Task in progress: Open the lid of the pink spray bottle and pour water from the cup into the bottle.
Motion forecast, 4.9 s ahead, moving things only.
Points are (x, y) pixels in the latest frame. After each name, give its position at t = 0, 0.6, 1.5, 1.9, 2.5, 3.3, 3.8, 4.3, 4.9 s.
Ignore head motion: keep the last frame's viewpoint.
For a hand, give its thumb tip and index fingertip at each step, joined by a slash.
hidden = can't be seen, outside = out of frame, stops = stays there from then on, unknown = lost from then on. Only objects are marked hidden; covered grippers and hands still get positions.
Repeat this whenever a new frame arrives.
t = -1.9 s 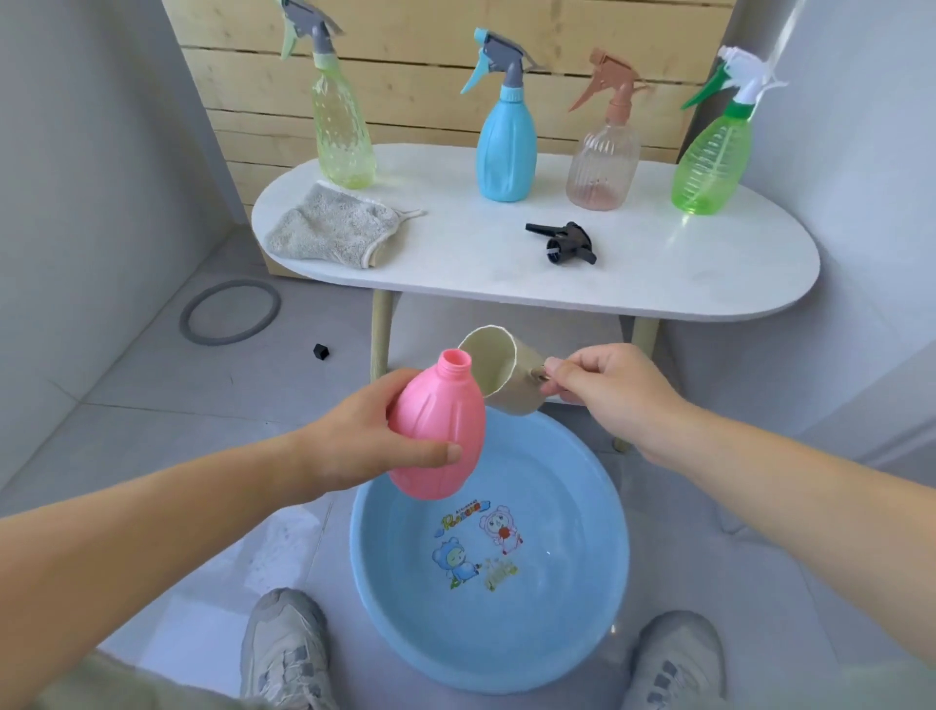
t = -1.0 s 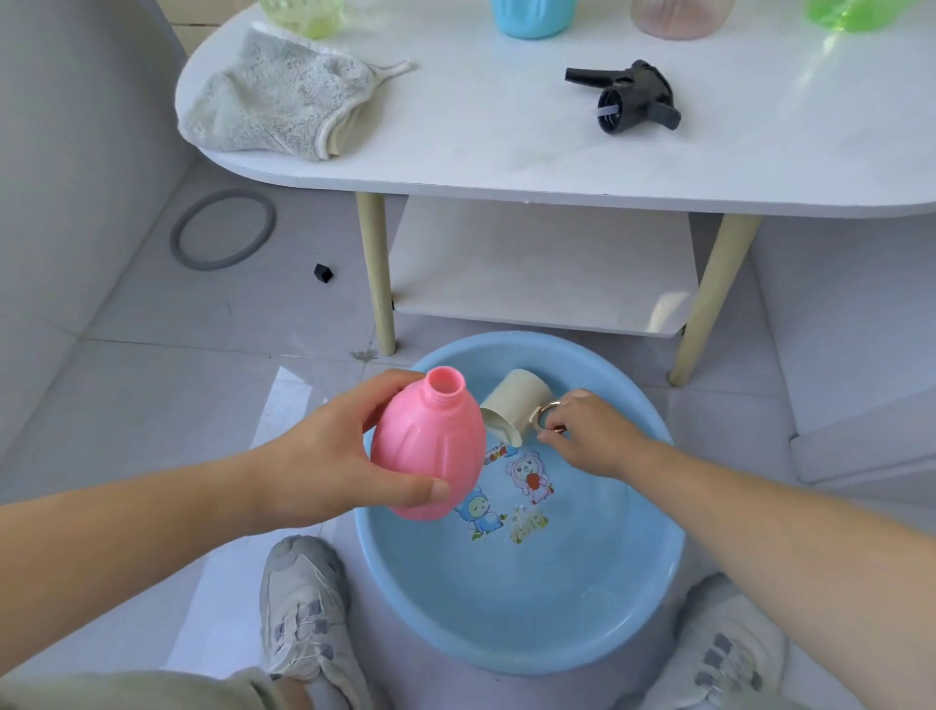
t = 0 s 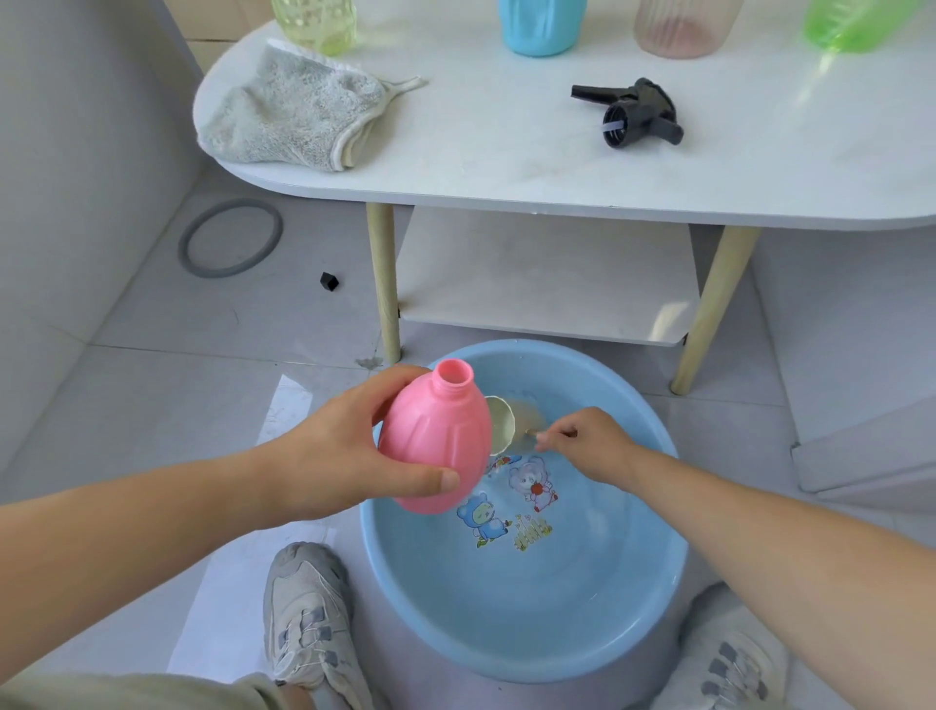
pink spray bottle: (436, 439) (412, 387) (424, 379) (430, 382) (433, 391) (434, 396) stops
cream cup with metal ring handle: (512, 425) (522, 301) (532, 141) (519, 140) (530, 126) (532, 122) (531, 128) (520, 115) (516, 109)
left hand: (450, 485)/(454, 384) (429, 441)/(430, 315) (447, 431)/(437, 307) (457, 432)/(444, 311) (459, 443)/(449, 316) (456, 451)/(450, 323) stops
right hand: (540, 437)/(552, 463) (613, 309)/(593, 333) (746, 178)/(682, 219) (720, 187)/(664, 214) (731, 180)/(682, 196) (740, 188)/(677, 185) (713, 210)/(669, 201) (703, 202)/(666, 183) (702, 216)/(664, 180)

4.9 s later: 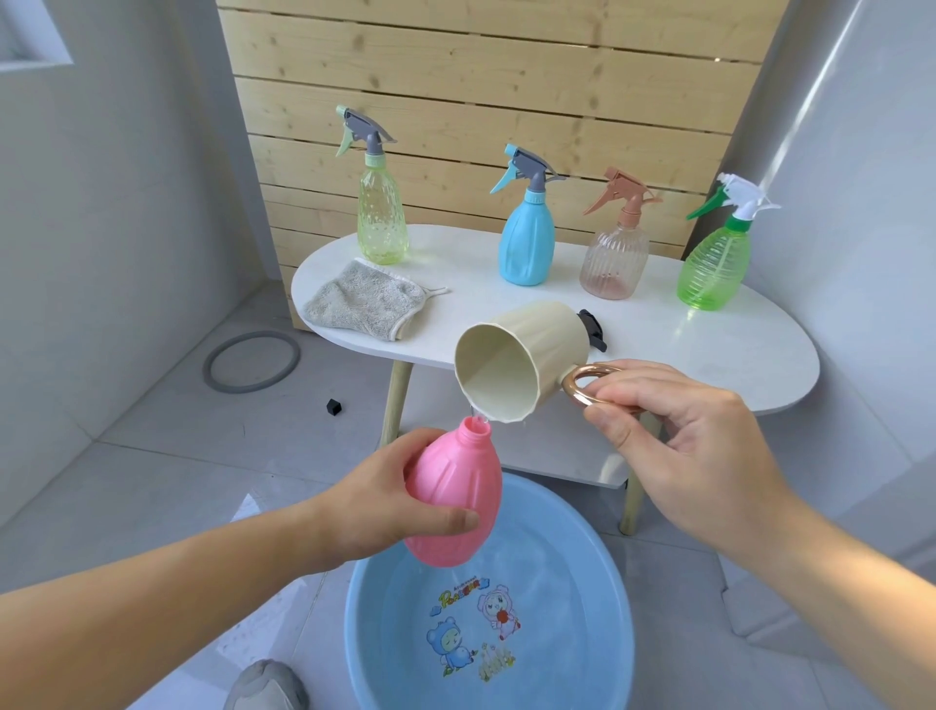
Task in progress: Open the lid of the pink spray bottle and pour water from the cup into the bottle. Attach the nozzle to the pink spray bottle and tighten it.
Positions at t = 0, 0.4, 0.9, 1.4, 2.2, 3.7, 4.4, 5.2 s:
pink spray bottle: (453, 493) (452, 496) (455, 496) (452, 497) (452, 495) (587, 420) (606, 422) (511, 347)
cream cup with metal ring handle: (521, 360) (519, 362) (518, 360) (517, 361) (521, 354) (738, 317) (735, 325) (710, 281)
left hand: (472, 526)/(468, 448) (470, 528)/(465, 448) (471, 528)/(467, 451) (470, 528)/(467, 450) (471, 527)/(465, 449) (608, 449)/(593, 382) (629, 449)/(612, 386) (537, 370)/(514, 317)
right hand: (590, 408)/(575, 394) (591, 409)/(573, 399) (591, 410)/(573, 401) (588, 415)/(573, 405) (593, 412)/(581, 413) (783, 323)/(788, 337) (770, 321)/(759, 332) (570, 312)/(570, 314)

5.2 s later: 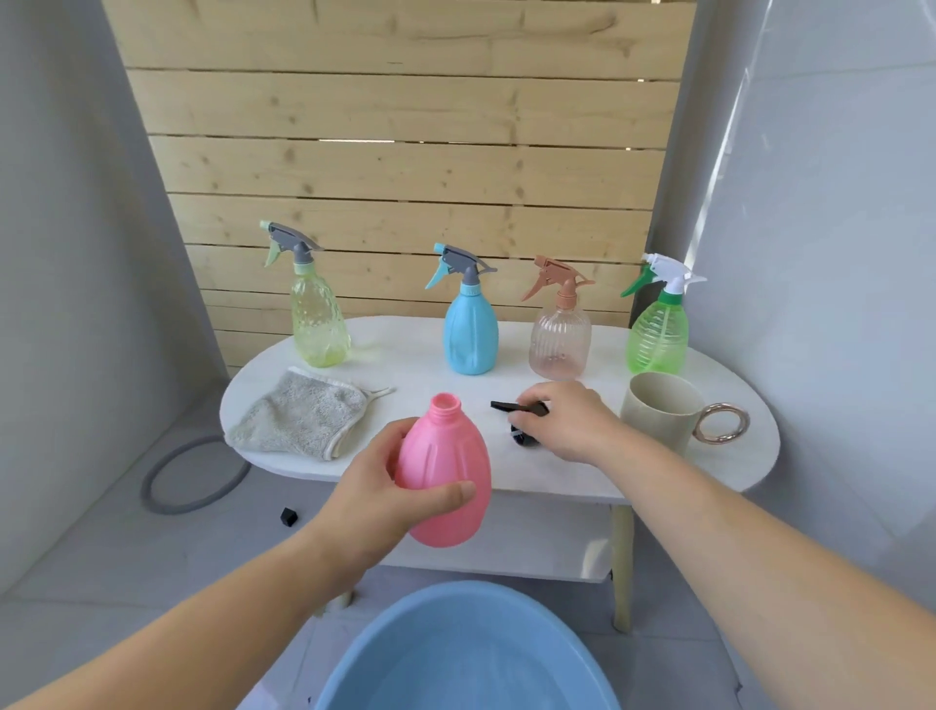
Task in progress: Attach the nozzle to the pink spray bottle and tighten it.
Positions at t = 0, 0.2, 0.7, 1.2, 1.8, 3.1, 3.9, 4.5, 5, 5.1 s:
pink spray bottle: (443, 473) (422, 464) (416, 448) (432, 443) (460, 419) (468, 412) (479, 408) stops
black spray nozzle: (525, 419) (520, 413) (534, 289) (520, 245) (450, 308) (459, 319) (464, 320) stops
left hand: (471, 501)/(447, 433) (446, 491)/(423, 426) (444, 467)/(417, 408) (459, 459)/(430, 404) (489, 429)/(459, 384) (495, 426)/(465, 374) (494, 433)/(462, 369) (509, 430)/(455, 366) (500, 429)/(476, 369) (504, 429)/(474, 371)
right hand: (512, 411)/(514, 410) (505, 428)/(514, 430) (513, 320)/(519, 302) (511, 306)/(509, 277) (466, 354)/(452, 315) (454, 356)/(448, 330) (475, 357)/(466, 344) (480, 357)/(471, 341) stops

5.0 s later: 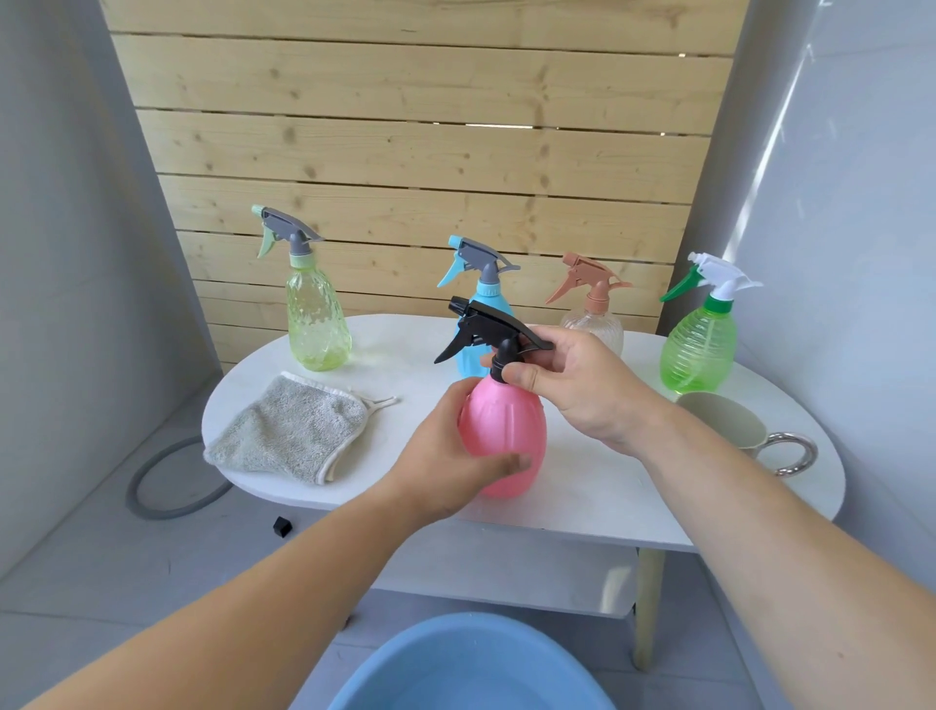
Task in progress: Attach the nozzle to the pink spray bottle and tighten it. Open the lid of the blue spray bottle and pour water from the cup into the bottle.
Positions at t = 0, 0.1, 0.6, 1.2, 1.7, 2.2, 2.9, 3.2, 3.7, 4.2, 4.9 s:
pink spray bottle: (503, 435) (505, 433) (510, 429) (490, 422) (396, 330) stops
black spray nozzle: (493, 332) (493, 332) (496, 328) (479, 322) (384, 245) (384, 257) stops
blue spray bottle: (474, 356) (474, 356) (474, 356) (474, 356) (474, 356) (474, 356) (474, 336) (472, 337) (509, 406) (534, 654) (533, 628)
blue and grey spray nozzle: (478, 259) (478, 259) (478, 259) (478, 259) (478, 259) (478, 259) (477, 259) (482, 259) (542, 286) (568, 414) (566, 420)
left hand: (527, 460)/(498, 385) (532, 460)/(495, 386) (543, 446)/(495, 393) (508, 453)/(477, 388) (410, 355)/(388, 307) (412, 354)/(389, 312) (460, 358)/(443, 320) (476, 371)/(457, 323) (551, 462)/(486, 358) (570, 706)/(534, 527) (574, 685)/(528, 529)
right hand: (507, 373)/(493, 354) (508, 372)/(495, 351) (500, 370)/(494, 347) (500, 372)/(499, 392) (435, 298)/(408, 311) (422, 298)/(419, 310) (470, 291)/(494, 288) (479, 286)/(486, 294) (511, 324)/(517, 333) (550, 466)/(525, 468) (549, 465)/(531, 477)

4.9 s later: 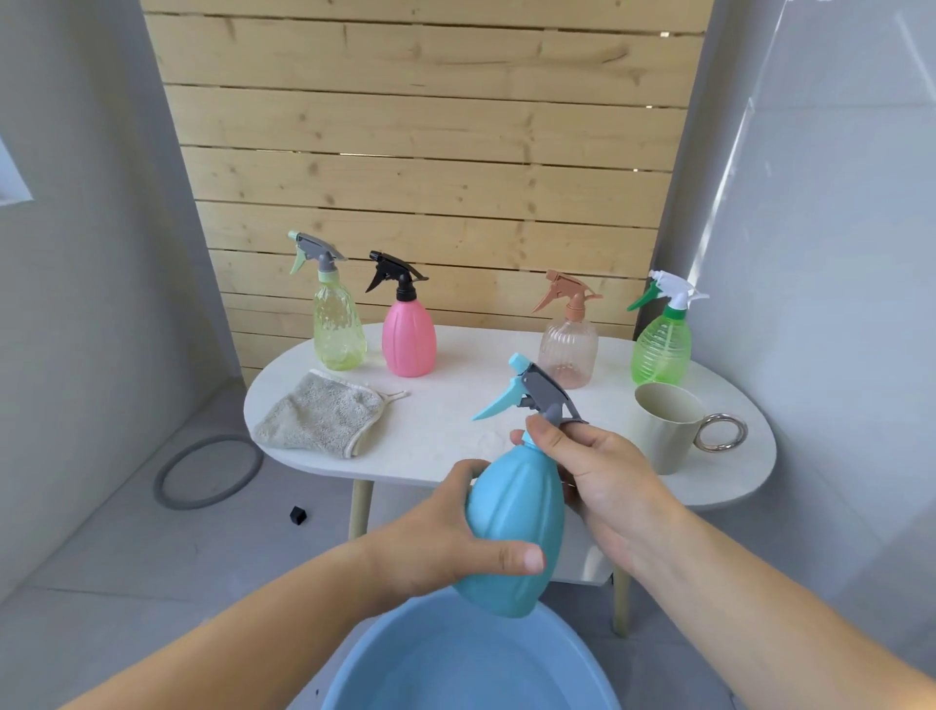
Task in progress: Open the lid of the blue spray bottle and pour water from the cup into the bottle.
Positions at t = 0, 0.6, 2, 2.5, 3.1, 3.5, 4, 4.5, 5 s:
cream cup with metal ring handle: (664, 426) (664, 426) (664, 426) (664, 426) (661, 427) (665, 421) (542, 531) (495, 623) (471, 676)
blue spray bottle: (513, 528) (517, 530) (462, 554) (481, 543) (568, 560) (572, 573) (465, 661) outside outside
blue and grey spray nozzle: (538, 391) (546, 391) (545, 417) (533, 419) stops
left hand: (540, 560)/(513, 476) (529, 530)/(525, 492) (484, 566)/(465, 525) (502, 558)/(488, 508) (587, 582)/(569, 520) (591, 596)/(571, 532) (482, 692)/(474, 609) outside outside
right hand: (526, 422)/(515, 436) (533, 419)/(526, 431) (525, 410)/(540, 431) (542, 409)/(560, 404) (714, 418)/(704, 435) (719, 444)/(717, 465) (605, 551)/(620, 576) (524, 638)/(547, 683) (505, 706)/outside

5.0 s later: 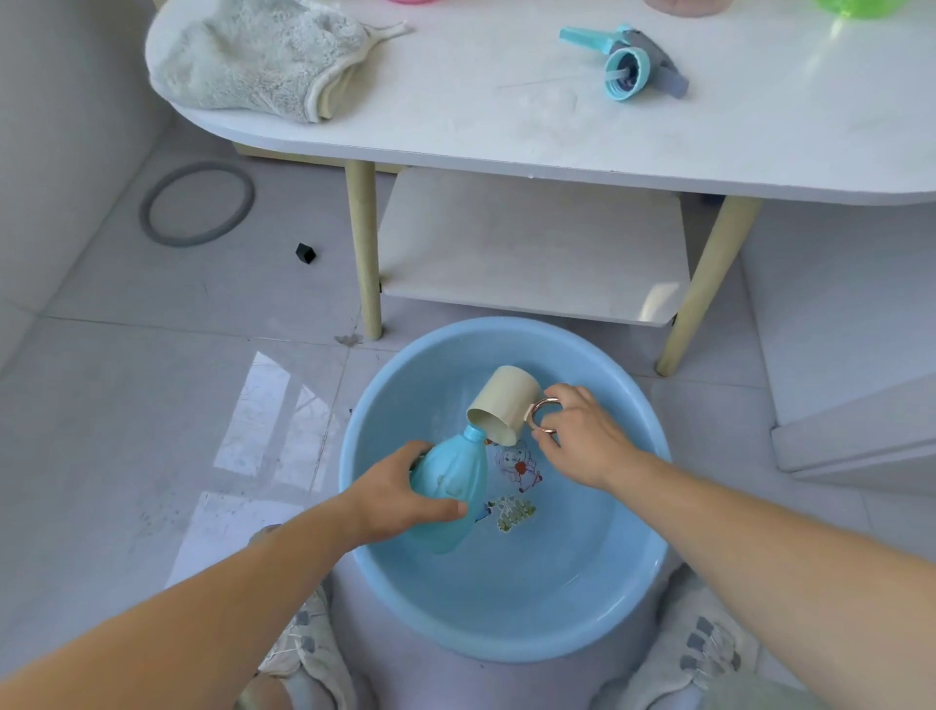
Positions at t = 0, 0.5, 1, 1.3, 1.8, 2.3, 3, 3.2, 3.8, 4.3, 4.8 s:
cream cup with metal ring handle: (503, 404) (506, 405) (503, 407) (488, 398) (500, 322) (481, 211) (507, 148) (512, 130) (525, 119) (525, 88) (522, 69)
blue spray bottle: (448, 490) (444, 492) (442, 490) (439, 487) (428, 446) (394, 423) (434, 389) stops
left hand: (464, 510)/(443, 457) (459, 510)/(439, 459) (460, 507)/(438, 459) (460, 506)/(433, 453) (446, 489)/(430, 407) (413, 500)/(402, 350) (456, 451)/(434, 308) (459, 457)/(439, 307) (467, 462)/(442, 299) (464, 468)/(445, 309) (467, 472)/(448, 312)
right hand: (539, 429)/(546, 440) (536, 437)/(543, 442) (527, 447)/(537, 449) (523, 409)/(534, 432) (568, 328)/(571, 355) (645, 227)/(627, 277) (689, 188)/(674, 197) (697, 174)/(690, 170) (704, 166)/(673, 170) (710, 163)/(698, 157) (720, 157)/(710, 166)

